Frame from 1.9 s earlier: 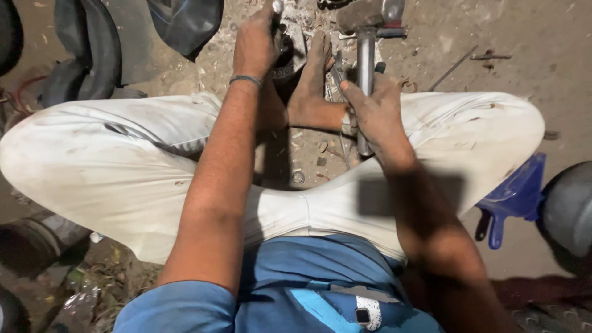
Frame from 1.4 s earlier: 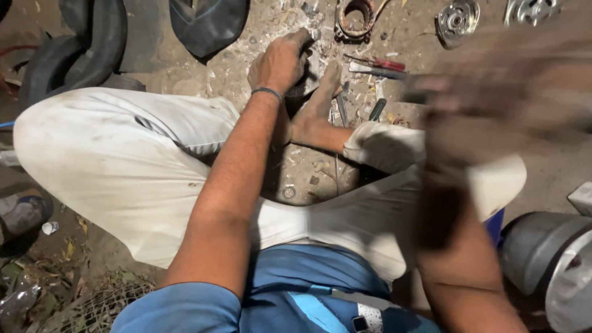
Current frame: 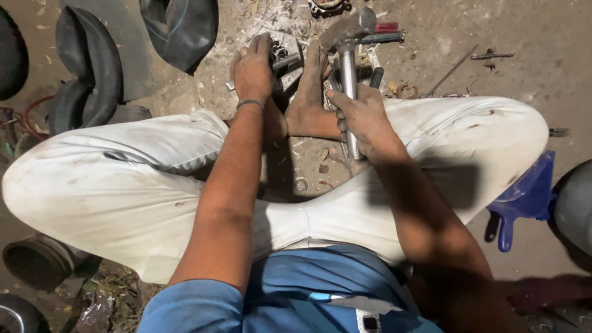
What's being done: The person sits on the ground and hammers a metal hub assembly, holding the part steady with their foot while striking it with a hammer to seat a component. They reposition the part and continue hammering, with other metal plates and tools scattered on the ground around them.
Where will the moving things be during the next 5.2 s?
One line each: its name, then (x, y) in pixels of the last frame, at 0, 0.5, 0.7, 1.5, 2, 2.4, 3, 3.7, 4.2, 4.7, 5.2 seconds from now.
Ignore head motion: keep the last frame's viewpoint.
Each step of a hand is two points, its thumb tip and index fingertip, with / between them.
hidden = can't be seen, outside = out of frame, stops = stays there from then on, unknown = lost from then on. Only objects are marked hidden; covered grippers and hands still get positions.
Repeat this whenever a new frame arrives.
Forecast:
steel-handled hammer: (349, 70) (347, 69) (349, 70) (351, 68) (352, 68) (425, 48) (349, 68) (355, 64) (357, 65) (356, 61) (352, 64)
metal punch rod: (280, 65) (229, 10) (242, 26) (260, 19) (286, 25) (286, 30) (239, 20) (272, 46) (276, 58) (244, 34) (236, 24)
left hand: (266, 63)/(266, 34) (252, 7)/(251, 17) (258, 20)/(250, 22) (270, 35)/(261, 16) (285, 44)/(281, 23) (286, 47)/(284, 22) (256, 25)/(245, 12) (266, 66)/(267, 23) (261, 64)/(268, 28) (255, 35)/(246, 24) (242, 10)/(236, 4)
right hand: (331, 92)/(339, 100) (330, 90)/(337, 101) (331, 89)/(338, 102) (332, 87)/(340, 97) (335, 90)/(342, 98) (377, 58)/(375, 79) (327, 98)/(333, 102) (335, 82)/(342, 91) stops

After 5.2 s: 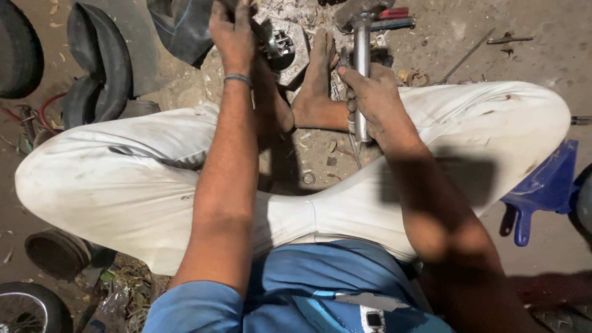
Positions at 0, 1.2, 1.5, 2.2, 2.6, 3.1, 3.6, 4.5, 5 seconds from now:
steel-handled hammer: (362, 50) (360, 53) (358, 52) (361, 49) (360, 50) (362, 51) (383, 49) (385, 45) (527, 25)
metal punch rod: (242, 13) (237, 19) (236, 18) (257, 13) (266, 16) (275, 15) (342, 35) (353, 20) (339, 14)
round metal rotor hub with shaft: (279, 45) (279, 45) (279, 45) (279, 45) (279, 45) (279, 45) (271, 46) (293, 32) (293, 32)
left hand: outside (249, 15)/(237, 6) (253, 15)/(241, 11) (268, 27)/(262, 17) (271, 31)/(264, 13) (280, 31)/(276, 11) (332, 37)/(329, 23) (341, 24)/(343, 7) (331, 22)/(334, 5)
right hand: (343, 70)/(350, 80) (341, 70)/(347, 79) (340, 72)/(346, 78) (341, 69)/(347, 77) (340, 70)/(346, 77) (342, 69)/(349, 79) (367, 61)/(375, 75) (373, 58)/(382, 72) (507, 6)/(508, 6)

